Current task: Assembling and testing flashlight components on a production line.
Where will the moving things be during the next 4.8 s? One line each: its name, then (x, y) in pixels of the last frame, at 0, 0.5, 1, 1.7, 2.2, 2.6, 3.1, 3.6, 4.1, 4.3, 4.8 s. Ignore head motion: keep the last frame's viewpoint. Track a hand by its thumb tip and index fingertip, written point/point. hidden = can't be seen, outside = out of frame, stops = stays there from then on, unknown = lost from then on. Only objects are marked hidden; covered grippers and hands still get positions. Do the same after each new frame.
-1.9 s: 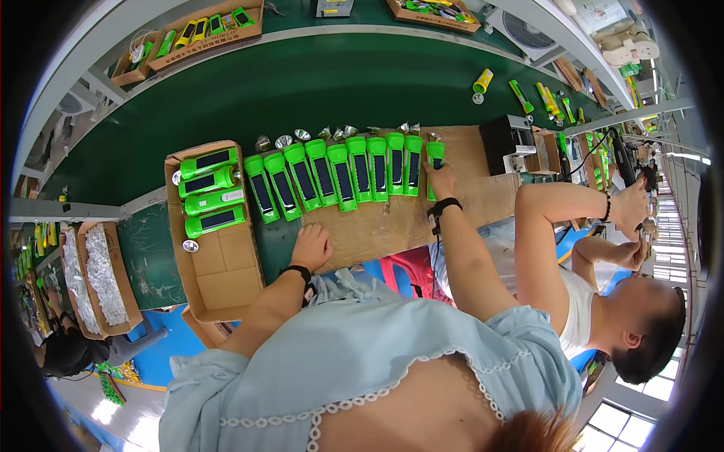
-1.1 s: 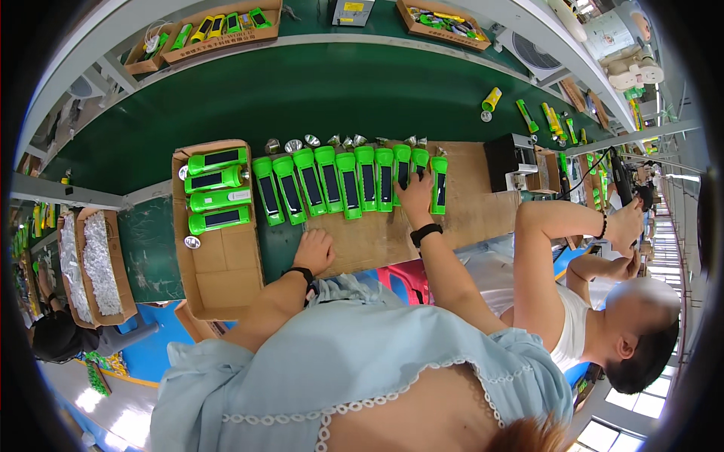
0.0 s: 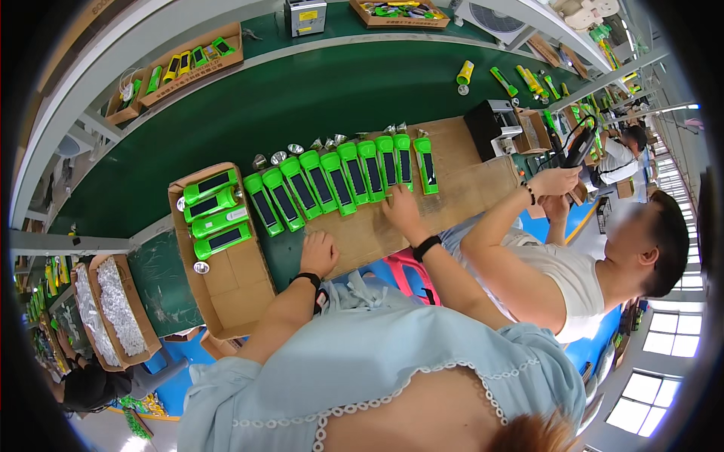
pair of green and yellow flashlights: (274, 202) (274, 202) (274, 202) (274, 202) (274, 202) (274, 202) (274, 202) (274, 202) (271, 197) (274, 187) (282, 230)
left hand: (334, 248)/(331, 243) (333, 245)/(330, 241) (325, 247)/(323, 245) (322, 246)/(318, 244) (322, 247)/(318, 244) (323, 248)/(318, 246) (316, 246)/(314, 242) (295, 203)/(270, 189) (294, 192)/(248, 178) (293, 185)/(243, 170) (254, 233)/(302, 208)
right hand: (383, 202)/(389, 193) (380, 269)/(380, 266) (416, 314)/(417, 318) (400, 304)/(401, 306) (399, 304)/(400, 307) (398, 308)/(398, 307) (401, 301)/(402, 306) (389, 293)/(389, 297) (390, 285)/(392, 288) (397, 282)/(399, 286) (404, 284)/(404, 290)

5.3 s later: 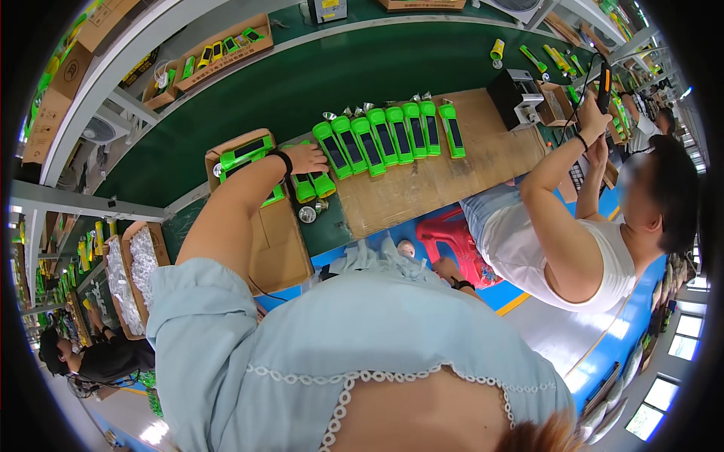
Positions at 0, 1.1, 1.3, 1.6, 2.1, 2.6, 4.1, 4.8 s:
pair of green and yellow flashlights: (310, 177) (301, 164) stops
pair of green and yellow flashlights: (342, 148) (343, 144) (342, 144) (342, 146) (345, 136) (411, 116) (312, 193) (331, 175)
left hand: (312, 167)/(328, 168) (347, 214)/(346, 196) (353, 239)/(351, 225) (339, 235)/(337, 223) (338, 160)/(315, 138) (413, 163)/(375, 93) (288, 121)/(341, 96) (335, 179)/(330, 148)
right hand: (434, 264)/(434, 271) (348, 169)/(361, 149) (342, 169)/(360, 142) (338, 165)/(361, 133) (383, 157)/(344, 147) unknown

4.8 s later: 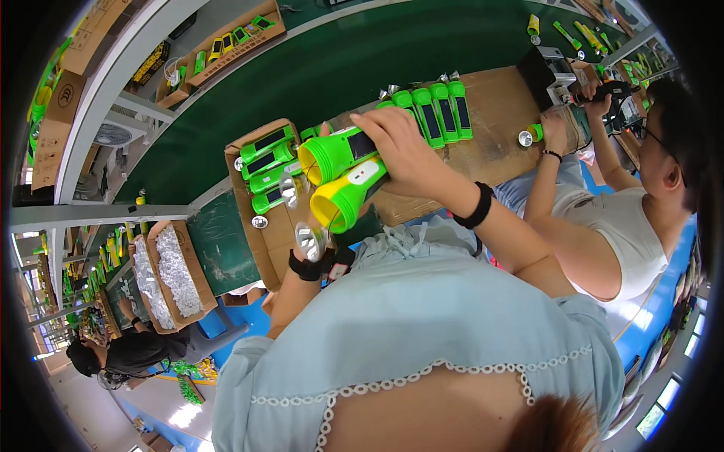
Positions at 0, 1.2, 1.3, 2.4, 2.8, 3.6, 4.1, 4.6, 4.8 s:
pair of green and yellow flashlights: (356, 169) (367, 141) (367, 141) (373, 144) (364, 138) stops
pair of green and yellow flashlights: (396, 112) (396, 112) (396, 112) (396, 112) (396, 112) (396, 112) (407, 118) (463, 87) (473, 87)
left hand: (361, 173)/(354, 139) (376, 179)/(365, 153) (377, 179)/(365, 152) (389, 170)/(378, 140) (392, 152)/(387, 131) (417, 128)/(389, 120) (425, 127)/(393, 115) (473, 133)/(441, 99) (481, 136)/(450, 97)
right hand: (378, 168)/(359, 119) (367, 135)/(340, 134) (368, 136)/(341, 133) (474, 290)/(475, 295) (488, 272)/(486, 276) (480, 277)/(479, 281) (466, 284)/(467, 283) (470, 275)/(470, 275) (470, 262)/(469, 266)

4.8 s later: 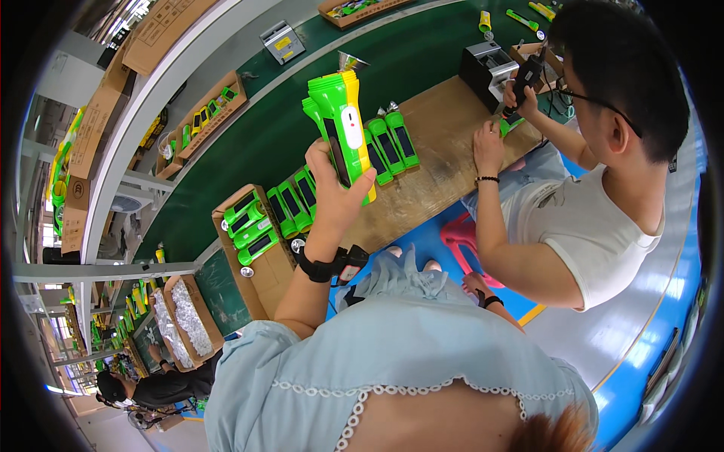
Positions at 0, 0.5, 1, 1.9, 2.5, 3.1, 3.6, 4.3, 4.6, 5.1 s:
pair of green and yellow flashlights: (342, 136) (353, 189) (342, 169) (352, 181) (349, 176) stops
green and yellow flashlight: (387, 146) (387, 146) (387, 146) (387, 146) (387, 146) (387, 146) (387, 146) (386, 143) (388, 152) (365, 124)
left hand: (371, 174)/(336, 148) (346, 213)/(346, 186) (324, 170)/(346, 155) (373, 209)/(378, 184) (370, 204)/(376, 182) (370, 202)/(375, 181) (368, 200)/(372, 175) (374, 239)/(377, 228) (378, 259)/(383, 252) (379, 260)/(383, 252)
right hand: (461, 281)/(461, 285) (467, 287)/(467, 293) (461, 279)/(462, 284) (425, 240)/(430, 241) (386, 189)/(400, 181) (388, 189)/(402, 178) (383, 184)/(396, 187) (391, 168)/(409, 171) (398, 181)/(414, 175) (395, 178)/(420, 166)

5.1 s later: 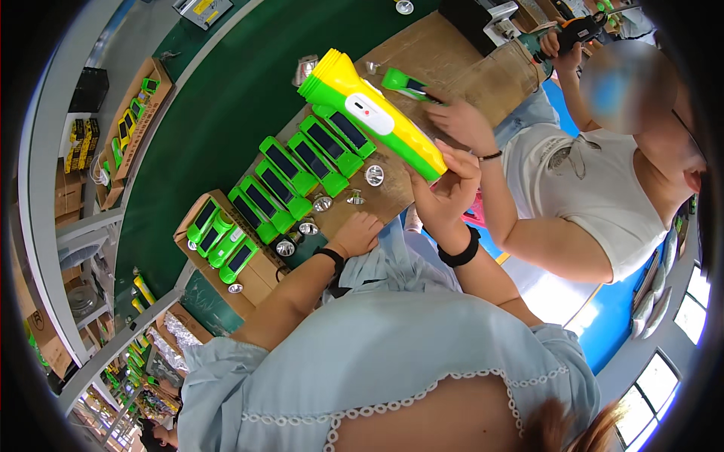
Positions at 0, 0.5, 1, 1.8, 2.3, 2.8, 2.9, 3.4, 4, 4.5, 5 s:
green and yellow flashlight: (347, 131) (347, 131) (347, 131) (347, 131) (347, 131) (345, 118) (346, 120) (288, 141) (252, 205) (354, 133) (347, 121)
green and yellow flashlight: (376, 116) (405, 141) (384, 130) (368, 108) (387, 100) (386, 92) stops
left hand: (375, 238)/(379, 229) (376, 236)/(379, 227) (377, 238)/(379, 228) (380, 239)/(382, 226) (382, 238)/(385, 226) (384, 234)/(389, 222) (384, 233)/(389, 222) (383, 233)/(388, 223) (382, 234)/(387, 223) (383, 234)/(386, 222) (390, 228)/(392, 217)
right hand: (405, 169)/(444, 156) (404, 148)/(431, 124) (378, 104)/(390, 90) (381, 137)/(378, 118) (401, 133)/(403, 108) (358, 135)/(370, 118) (358, 137)/(371, 123) (334, 147)/(330, 123) (325, 209)/(380, 173) (347, 114)/(350, 92) (340, 107)/(343, 94)

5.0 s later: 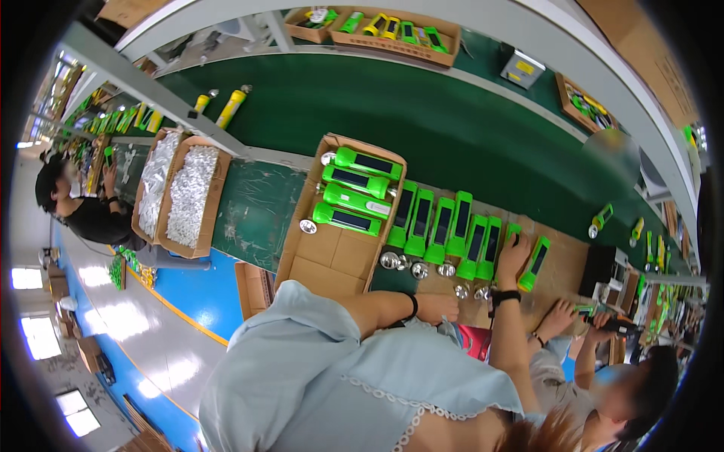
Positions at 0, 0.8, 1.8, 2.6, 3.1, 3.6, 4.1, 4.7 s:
left hand: (440, 322)/(450, 319) (436, 322)/(450, 320) (434, 318)/(451, 315) (430, 314)/(448, 312) (432, 313)/(448, 312) (430, 311)/(438, 308) (427, 302)/(431, 301) (416, 298)/(422, 296)
right hand: (510, 235)/(518, 230) (425, 267)/(443, 234) (452, 281)/(463, 261) (457, 272)/(460, 254) (453, 276)/(460, 259) (449, 325)/(454, 316) (389, 402)/(385, 404) (401, 382)/(398, 382)

